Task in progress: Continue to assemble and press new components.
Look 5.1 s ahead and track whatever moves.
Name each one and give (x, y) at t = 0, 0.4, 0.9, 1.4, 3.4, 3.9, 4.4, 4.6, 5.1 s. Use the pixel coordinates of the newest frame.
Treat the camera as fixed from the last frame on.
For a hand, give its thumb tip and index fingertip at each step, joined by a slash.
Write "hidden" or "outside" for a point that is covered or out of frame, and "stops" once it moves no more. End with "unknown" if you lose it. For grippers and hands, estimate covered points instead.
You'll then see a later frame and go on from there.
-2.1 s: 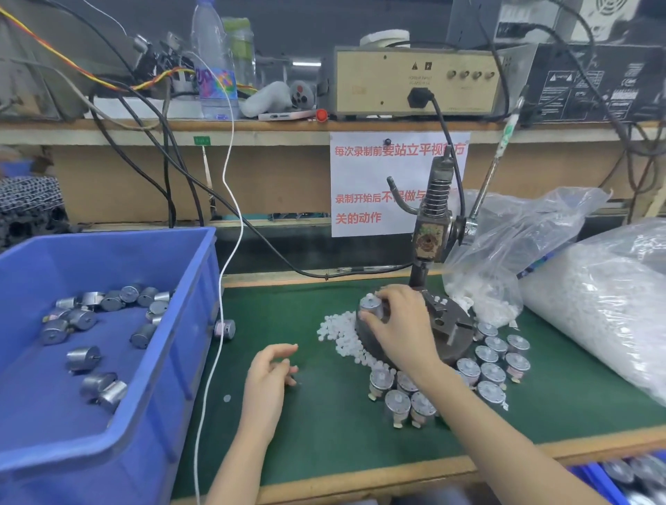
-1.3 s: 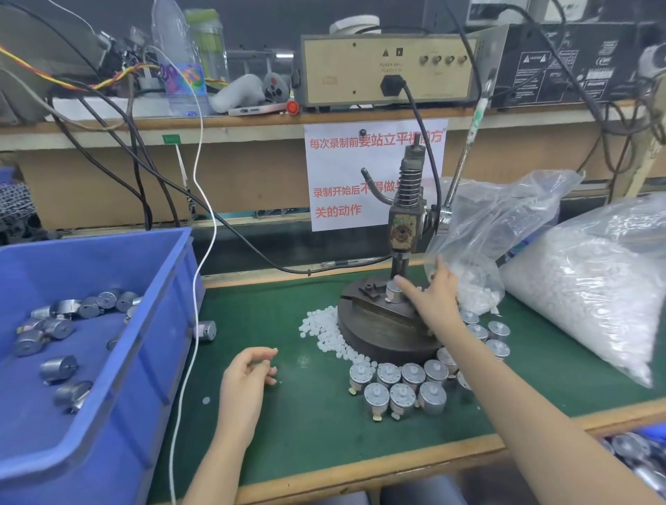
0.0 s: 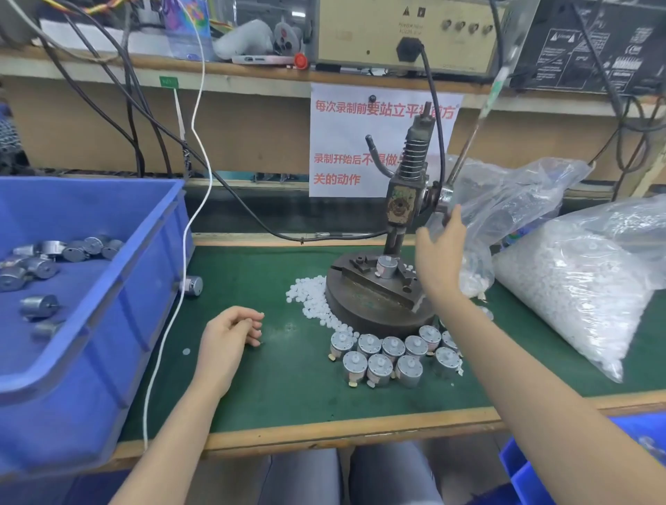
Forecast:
small silver cylindrical motor: (386, 267) (387, 269) (476, 307) (481, 351) stops
small silver cylindrical motor: (191, 285) (191, 285) (191, 285) (191, 285) (186, 286) (237, 282) (293, 277) (286, 292) (270, 327)
right hand: (422, 228)/(452, 203) (380, 269)/(386, 250) (460, 303)/(475, 284) (466, 352)/(478, 334) (183, 299)/(193, 280) (192, 294)/(195, 280) (287, 269)/(291, 258) (286, 287)/(288, 275) (267, 314)/(267, 292)

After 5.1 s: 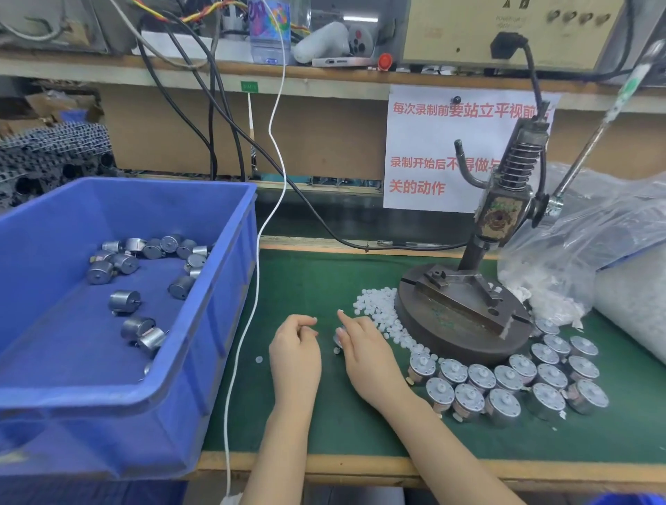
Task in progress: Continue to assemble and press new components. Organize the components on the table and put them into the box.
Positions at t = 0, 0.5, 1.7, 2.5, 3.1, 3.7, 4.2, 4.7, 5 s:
small silver cylindrical motor: (339, 339) (337, 338) (352, 322) hidden hidden (364, 348) (480, 298) (473, 282) (472, 284)
left hand: (299, 331)/(314, 320) (299, 332)/(316, 323) (336, 328)/(340, 313) (303, 326)/(317, 314) (305, 330)/(320, 319) (309, 334)/(318, 314) (340, 315)/(358, 304) (349, 327)/(359, 324) (349, 326)/(359, 324)
right hand: (339, 326)/(337, 302) (335, 325)/(335, 301) (349, 316)/(353, 292) (332, 325)/(334, 294) (326, 330)/(327, 299) (359, 340)/(357, 323) (454, 302)/(471, 285) (455, 282)/(474, 271) (476, 272)/(503, 248)

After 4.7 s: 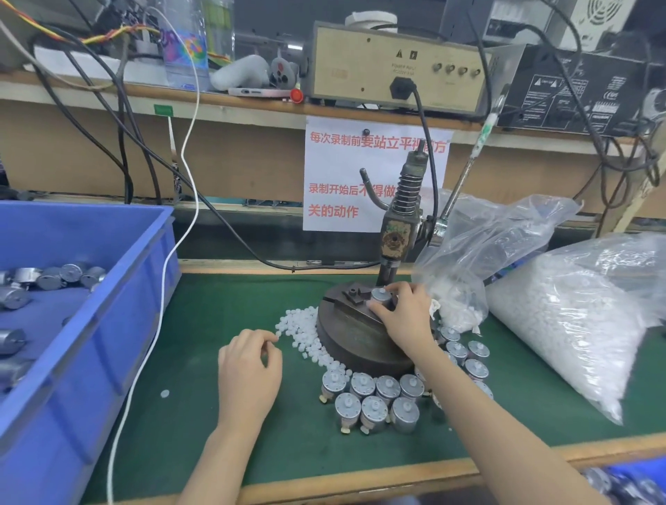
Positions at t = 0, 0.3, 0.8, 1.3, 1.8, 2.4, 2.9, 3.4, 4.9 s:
small silver cylindrical motor: (381, 298) (380, 299) (380, 299) (380, 299) (393, 307) (501, 380) hidden hidden hidden
metal press lever with green tape: (473, 154) (473, 154) (485, 176) (473, 156) stops
handful of silver motors: hidden hidden hidden hidden hidden hidden (473, 368) (472, 359) (475, 382)
handful of silver motors: hidden hidden hidden hidden hidden (451, 391) (446, 388) (446, 385) (449, 370)
left hand: (265, 350)/(275, 346) (265, 349)/(275, 346) (273, 351)/(281, 350) (277, 360)/(284, 359) (294, 365)/(303, 363) (466, 408)/(458, 359) (465, 403)/(459, 352) (464, 396)/(461, 358) (472, 396)/(467, 365)
right hand: (370, 298)/(387, 287) (386, 288)/(410, 265) (435, 195)/(439, 198) (417, 253)/(434, 227) (378, 309)/(390, 295) (484, 390)/(490, 347) (451, 384)/(461, 332) (461, 364)/(472, 358) (469, 358)/(473, 359)

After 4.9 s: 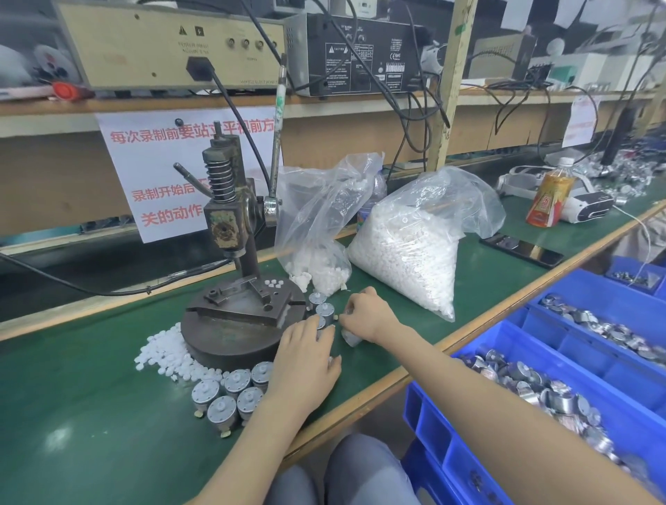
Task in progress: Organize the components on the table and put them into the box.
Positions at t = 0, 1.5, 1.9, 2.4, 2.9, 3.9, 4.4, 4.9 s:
handful of silver motors: (351, 333) (553, 394) (539, 399) hidden hidden hidden hidden hidden
handful of silver motors: (319, 333) (529, 409) (508, 392) hidden hidden hidden hidden hidden
handful of silver motors: hidden hidden hidden hidden (310, 311) (330, 325) (333, 322) (343, 312)
handful of silver motors: hidden hidden hidden hidden (319, 361) (330, 357) (330, 354) (331, 349)
left hand: (341, 348)/(335, 322) (538, 419)/(520, 400) (509, 401)/(508, 387) (342, 307)/(348, 297) (335, 363)/(312, 332) (335, 355)/(330, 329) (339, 353)/(327, 327) (340, 351)/(334, 329)
right hand: (340, 314)/(346, 313) (537, 394)/(541, 385) (529, 396)/(541, 380) (348, 330)/(354, 298) (305, 317)/(308, 307) (331, 330)/(321, 312) (323, 328)/(332, 312) (330, 314)/(342, 304)

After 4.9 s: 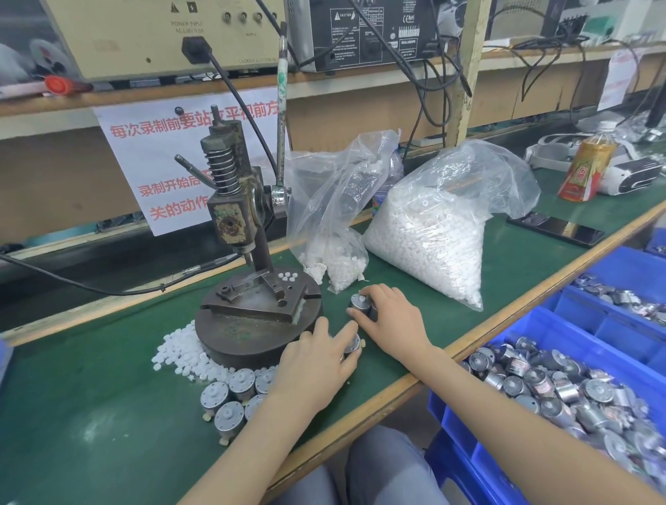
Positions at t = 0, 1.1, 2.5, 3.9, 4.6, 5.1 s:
handful of silver motors: (361, 304) (366, 292) outside hidden hidden hidden
handful of silver motors: (351, 345) (355, 328) (660, 493) hidden hidden hidden
handful of silver motors: (255, 382) (255, 382) hidden (261, 395) (296, 368) (422, 339)
handful of silver motors: (227, 410) (227, 410) hidden (239, 413) (257, 405) (375, 349)
left hand: (360, 348)/(353, 324) (359, 326)/(347, 316) outside (270, 404)/(258, 366) (275, 402)/(264, 378) (391, 347)/(376, 325)
right hand: (348, 307)/(360, 296) (355, 295)/(368, 288) outside (257, 418)/(266, 382) (270, 374)/(296, 376) (394, 337)/(409, 339)

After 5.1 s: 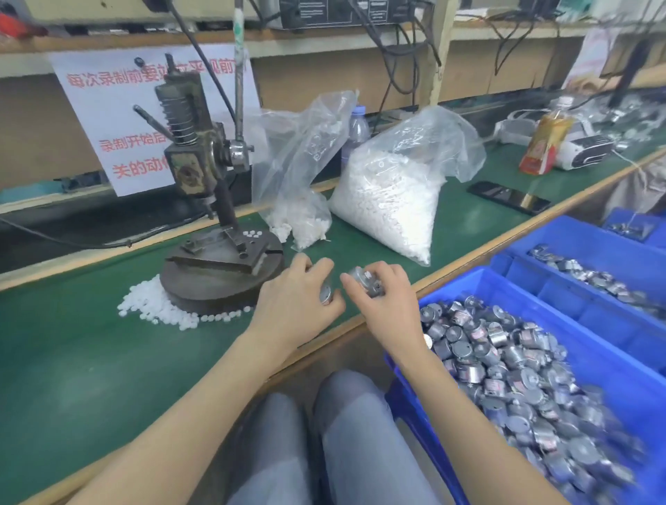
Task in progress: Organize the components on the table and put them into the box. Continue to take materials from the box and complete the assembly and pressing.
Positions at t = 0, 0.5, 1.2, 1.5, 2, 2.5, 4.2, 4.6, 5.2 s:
handful of silver motors: (365, 281) (609, 384) (601, 414) hidden hidden hidden hidden hidden hidden
handful of silver motors: (326, 293) (565, 375) (564, 414) hidden hidden hidden hidden hidden hidden
left hand: (339, 290)/(328, 271) (583, 392)/(560, 380) (578, 439)/(569, 402) (436, 322)/(466, 301) outside outside unknown
right hand: (341, 279)/(355, 282) (584, 364)/(598, 382) (583, 400)/(608, 410) (455, 305)/(451, 295) (127, 308)/(124, 309) (93, 333)/(92, 332) (106, 339)/(92, 341) (103, 329)/(95, 333) (111, 328)/(105, 332)

